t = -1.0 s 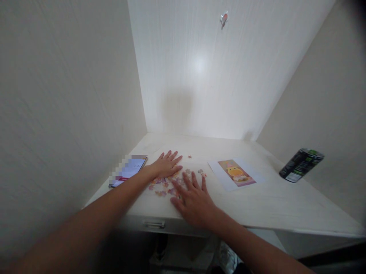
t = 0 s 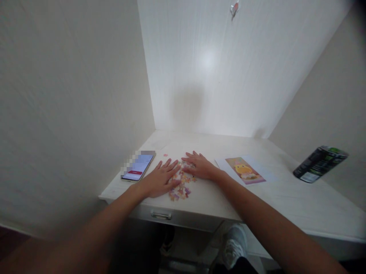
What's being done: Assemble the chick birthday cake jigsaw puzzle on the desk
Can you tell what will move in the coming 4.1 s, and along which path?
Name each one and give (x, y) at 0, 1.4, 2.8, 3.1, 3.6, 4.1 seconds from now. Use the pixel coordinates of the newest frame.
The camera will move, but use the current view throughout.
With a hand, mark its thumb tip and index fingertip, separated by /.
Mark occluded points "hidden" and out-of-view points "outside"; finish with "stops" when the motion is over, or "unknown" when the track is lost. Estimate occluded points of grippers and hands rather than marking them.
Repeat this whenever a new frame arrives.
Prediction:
pile of loose jigsaw pieces: (182, 180) (181, 180) (179, 180) (180, 180) (182, 178) (186, 173)
left hand: (180, 183)/(182, 167) (176, 181)/(180, 172) (171, 195)/(177, 179) (172, 194)/(178, 178) (171, 186)/(172, 167) (190, 193)/(187, 172)
right hand: (184, 169)/(183, 159) (187, 169)/(185, 159) (180, 181)/(180, 161) (181, 186)/(179, 164) (196, 151)/(193, 153) (195, 153)/(190, 158)

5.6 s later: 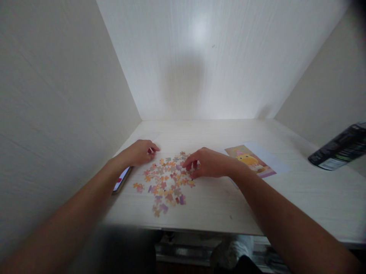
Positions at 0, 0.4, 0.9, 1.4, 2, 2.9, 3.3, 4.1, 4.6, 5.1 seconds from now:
pile of loose jigsaw pieces: (168, 180) (168, 180) (168, 180) (168, 180) (172, 171) (167, 174) stops
pink jigsaw piece: (155, 150) (156, 152) hidden hidden (204, 208) stops
gray-brown jigsaw piece: hidden hidden hidden hidden hidden (169, 195) (177, 192) (197, 208) hidden hidden
left hand: (154, 155)/(158, 152) (154, 156)/(157, 156) (193, 188)/(192, 185) (210, 216)/(207, 203) (188, 221)/(184, 182) (170, 215)/(176, 204) (176, 215)/(183, 203) (199, 218)/(205, 217) (200, 226)/(210, 214) (200, 229)/(210, 214)
right hand: (192, 177)/(183, 170) (192, 178)/(183, 172) (193, 156)/(188, 151) (192, 158)/(188, 152) (192, 162)/(187, 155) (199, 185)/(193, 175) (201, 191)/(193, 180) (199, 189)/(190, 176) (191, 165)/(189, 159) (190, 158)/(190, 155)

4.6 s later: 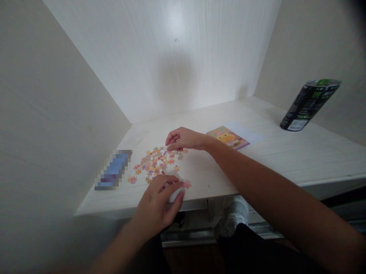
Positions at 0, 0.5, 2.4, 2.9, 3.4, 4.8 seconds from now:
pink and tan jigsaw piece: hidden hidden hidden (146, 154) (158, 151) (190, 178)
right hand: (168, 151)/(167, 147) (168, 146)/(169, 143) (146, 157)/(138, 159) (149, 156)/(141, 158) (154, 152)/(160, 146) (189, 179)/(189, 168)

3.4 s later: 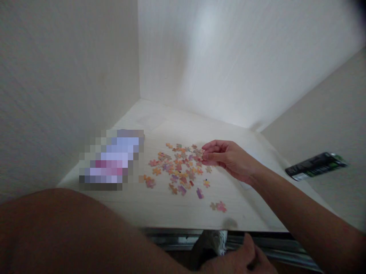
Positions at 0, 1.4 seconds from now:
pink and tan jigsaw piece: (204, 158) (232, 203)
left hand: (248, 270)/(256, 259) outside/(247, 251)
right hand: (204, 157)/(204, 150) (233, 204)/(229, 189)

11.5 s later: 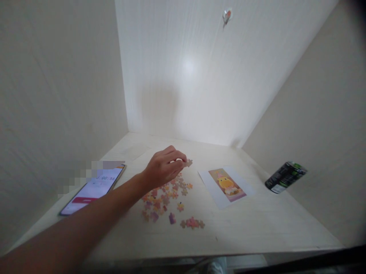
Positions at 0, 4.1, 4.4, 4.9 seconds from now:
grayish tan jigsaw piece: (189, 162) (176, 162) (179, 161) (185, 166)
left hand: (184, 167)/(185, 167) (175, 162)/(176, 159) (179, 160)/(179, 158) (176, 162)/(177, 161)

